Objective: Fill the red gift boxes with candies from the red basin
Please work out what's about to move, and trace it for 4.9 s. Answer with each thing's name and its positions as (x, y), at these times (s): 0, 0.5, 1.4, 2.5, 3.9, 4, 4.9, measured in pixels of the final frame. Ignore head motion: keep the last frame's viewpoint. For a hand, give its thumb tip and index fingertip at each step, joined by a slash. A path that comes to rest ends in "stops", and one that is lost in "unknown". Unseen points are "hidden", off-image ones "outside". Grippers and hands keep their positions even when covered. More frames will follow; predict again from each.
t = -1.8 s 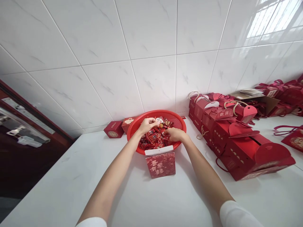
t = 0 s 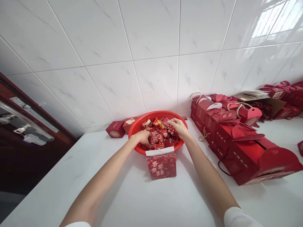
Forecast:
handful of red wrapped candies: (167, 123) (167, 123) (166, 123) (166, 123) (161, 129) (161, 129) (161, 132)
left hand: (150, 148)/(147, 142) (153, 140)/(155, 138) (159, 128)/(160, 116) (162, 125)/(160, 121) (150, 130)/(149, 127) (149, 131)/(149, 127) (149, 134)/(148, 131)
right hand: (166, 121)/(169, 123) (166, 121)/(169, 122) (164, 124)/(167, 121) (164, 129)/(165, 121) (159, 145)/(154, 119) (159, 147)/(154, 120) (159, 150)/(153, 123)

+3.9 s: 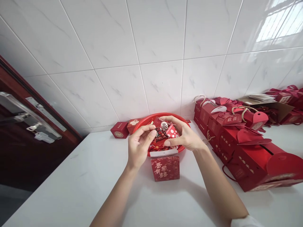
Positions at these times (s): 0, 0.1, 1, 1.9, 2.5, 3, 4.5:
handful of red wrapped candies: (167, 131) (167, 131) (166, 133) (166, 135) (166, 136) (166, 135) (171, 143)
left hand: (156, 131)/(155, 128) (155, 132)/(155, 128) (155, 135)/(154, 132) (155, 137)/(153, 134) (155, 139)/(153, 135) (155, 137)/(154, 135) (163, 157)/(164, 156)
right hand: (165, 145)/(160, 121) (165, 148)/(159, 121) (165, 151)/(159, 124) (166, 153)/(157, 125) (166, 154)/(157, 126) (167, 153)/(158, 125) (173, 149)/(160, 141)

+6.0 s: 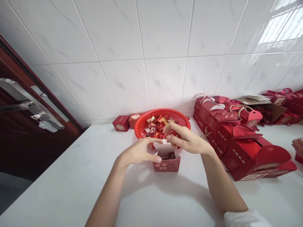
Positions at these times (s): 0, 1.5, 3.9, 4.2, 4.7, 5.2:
red floral gift box with gold characters: (166, 160) (172, 157) (274, 128) (274, 128) hidden hidden
red gift box with rounded flaps and gold emblem: (121, 123) (121, 123) (121, 123) (121, 123) (121, 124) (131, 132)
left hand: (160, 160)/(164, 144) (156, 135)/(158, 135) (139, 125)/(139, 122) (115, 121)/(114, 118) (113, 120)/(114, 121) unknown
right hand: (166, 138)/(165, 137) (180, 132)/(180, 137) (235, 121)/(234, 119) (174, 168)/(171, 170) (172, 176)/(169, 179) (172, 178)/(169, 181)

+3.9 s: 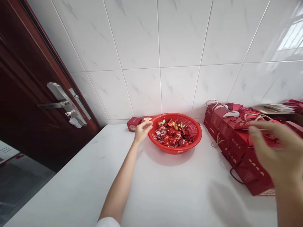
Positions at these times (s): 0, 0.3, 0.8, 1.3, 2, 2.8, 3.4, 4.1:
red gift box with rounded flaps and gold emblem: (134, 124) (134, 124) (134, 124) (144, 132) (176, 158) (180, 170) (184, 172) (172, 175)
left hand: (152, 125)/(152, 123) (130, 121)/(129, 118) (128, 120)/(128, 121) unknown
right hand: (251, 127)/(250, 125) (186, 169)/(183, 171) (182, 178)/(179, 181) (183, 180)/(180, 183) (198, 156)/(191, 153) (184, 181)/(180, 182) (186, 179)/(192, 162) (181, 189)/(180, 160)

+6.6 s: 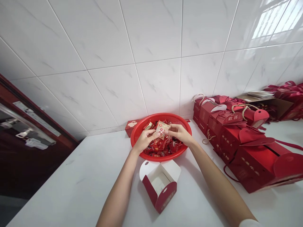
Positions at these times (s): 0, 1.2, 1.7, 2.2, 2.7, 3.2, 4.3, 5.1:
beige candy packet with red lettering: (161, 131) (162, 136) (162, 137) (163, 138) stops
left hand: (162, 134)/(162, 137) (161, 136)/(160, 142) (162, 136)/(162, 138) (162, 136)/(160, 143) (162, 136)/(163, 140) stops
right hand: (164, 132)/(166, 133) (163, 136)/(171, 137) (163, 137)/(170, 137) (164, 133)/(168, 136) stops

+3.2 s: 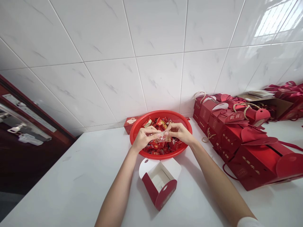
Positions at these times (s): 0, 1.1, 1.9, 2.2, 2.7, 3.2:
beige candy packet with red lettering: (163, 137) (163, 138) (163, 138) (165, 132) (161, 126) (161, 127)
right hand: (165, 134)/(166, 136) (164, 135)/(167, 135) (164, 134)/(167, 135) (166, 128)/(169, 129) (164, 132)/(165, 134) (164, 133)/(166, 136)

